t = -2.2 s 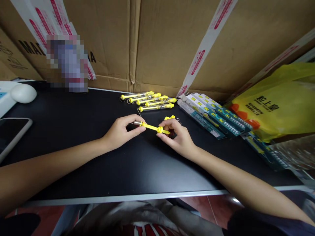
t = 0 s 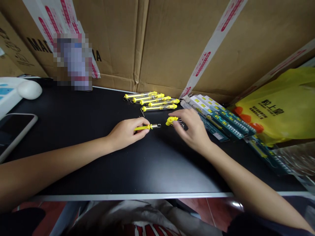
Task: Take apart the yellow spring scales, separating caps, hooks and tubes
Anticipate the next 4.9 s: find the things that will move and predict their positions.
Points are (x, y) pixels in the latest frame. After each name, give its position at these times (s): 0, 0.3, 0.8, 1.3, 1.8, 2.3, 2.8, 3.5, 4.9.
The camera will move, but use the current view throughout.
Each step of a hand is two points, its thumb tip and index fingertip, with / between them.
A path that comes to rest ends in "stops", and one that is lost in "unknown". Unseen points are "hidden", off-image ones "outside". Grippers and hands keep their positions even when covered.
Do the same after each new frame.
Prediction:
yellow inner rod with spring: (146, 127) (150, 138) (183, 103) (180, 108) (157, 137) (174, 133) (189, 129) (202, 126) (202, 126)
yellow spring scale with clear tube: (159, 108) (159, 108) (159, 108) (159, 108) (159, 108) (159, 108) (159, 108) (159, 108) (151, 106)
small yellow adjusting nut: (176, 106) (176, 106) (176, 106) (176, 106) (176, 106) (176, 106) (176, 106) (176, 106) (167, 107)
left hand: (148, 131)/(149, 128) (150, 141)/(152, 139) (147, 133)/(155, 120) (147, 133)/(155, 125) (152, 140)/(147, 132) (154, 148)/(150, 143) (151, 140)/(147, 142) (149, 136)/(146, 138) (139, 108)/(139, 104)
right hand: (172, 123)/(169, 117) (155, 143)/(157, 141) (192, 109)/(196, 110) (192, 111)/(195, 111) (171, 139)/(175, 138) (173, 124)/(170, 133) (191, 118)/(197, 117) (169, 123)/(166, 115) (167, 123)/(164, 118)

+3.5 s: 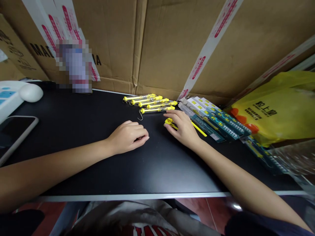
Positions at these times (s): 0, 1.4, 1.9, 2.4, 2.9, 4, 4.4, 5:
yellow spring scale with clear tube: (157, 109) (149, 108) (146, 105) (148, 117) (149, 123) (147, 132) stops
small yellow adjusting nut: (173, 108) (164, 109) (170, 104) (172, 114) (175, 124) (161, 132) stops
yellow top cap with wire loop: (169, 121) (168, 122) (167, 117) (166, 116) stops
left hand: (147, 137)/(144, 139) (138, 110)/(137, 107) (127, 110)/(131, 101) (133, 120)/(138, 115) (134, 125)/(140, 121) (141, 137)/(149, 128) stops
right hand: (166, 124)/(163, 117) (165, 125)/(162, 120) (163, 119)/(161, 116) (160, 117)/(159, 112) (184, 112)/(175, 123) (162, 129)/(165, 140) (160, 131)/(161, 140) (159, 133)/(161, 140)

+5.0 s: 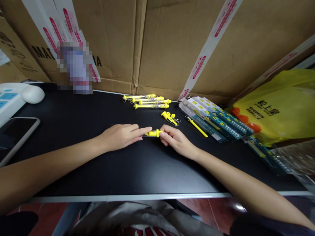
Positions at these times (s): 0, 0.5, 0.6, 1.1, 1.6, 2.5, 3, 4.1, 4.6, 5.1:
right hand: (160, 133)/(163, 140) (160, 134)/(161, 139) (159, 135)/(161, 139) (160, 140)/(162, 140) (161, 135)/(162, 143) (160, 136)/(160, 142) (158, 139)/(159, 139) (158, 141)/(159, 137) (159, 137)/(160, 138) (160, 135)/(160, 137)

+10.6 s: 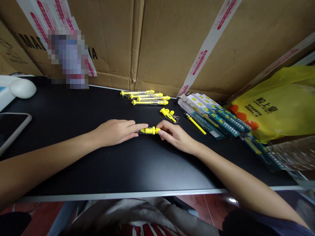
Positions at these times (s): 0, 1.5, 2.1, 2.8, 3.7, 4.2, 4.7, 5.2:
small yellow adjusting nut: (158, 130) (158, 131) (159, 130) (159, 131) (159, 131) (157, 137) (159, 131) (156, 128)
right hand: (159, 132)/(158, 134) (158, 133)/(158, 134) (158, 135)/(158, 134) (157, 137)/(157, 133) (157, 137)/(157, 132) (155, 145)/(156, 136) (158, 135)/(156, 131) (160, 133)/(155, 123)

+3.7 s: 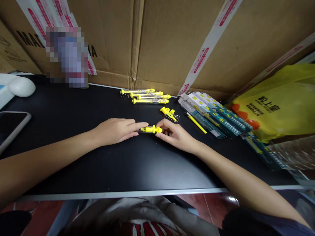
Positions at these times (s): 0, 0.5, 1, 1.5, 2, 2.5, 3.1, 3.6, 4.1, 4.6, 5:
yellow spring scale with clear tube: (144, 130) (144, 130) (144, 130) (144, 130) (138, 122) (137, 122) (136, 124) (138, 124) (139, 128) stops
small yellow adjusting nut: (159, 130) (157, 136) (159, 130) (156, 127) (156, 128) (161, 126) (163, 123) (157, 123) stops
left hand: (136, 134)/(146, 125) (136, 134)/(146, 125) (136, 134)/(146, 126) (136, 133)/(146, 124) (132, 125)/(135, 120) (133, 125)/(134, 118) (131, 127)/(133, 121) (134, 127)/(142, 119) (132, 129)/(143, 121) (140, 134)/(150, 123) (139, 131)/(147, 120)
right hand: (157, 136)/(157, 131) (155, 144)/(157, 136) (158, 134)/(157, 130) (160, 132)/(155, 122) (157, 131)/(154, 127) (159, 129)/(159, 125) (162, 126)/(159, 121) (158, 123)/(157, 130) (152, 137)/(145, 137) (148, 138)/(147, 142) (149, 139)/(144, 137)

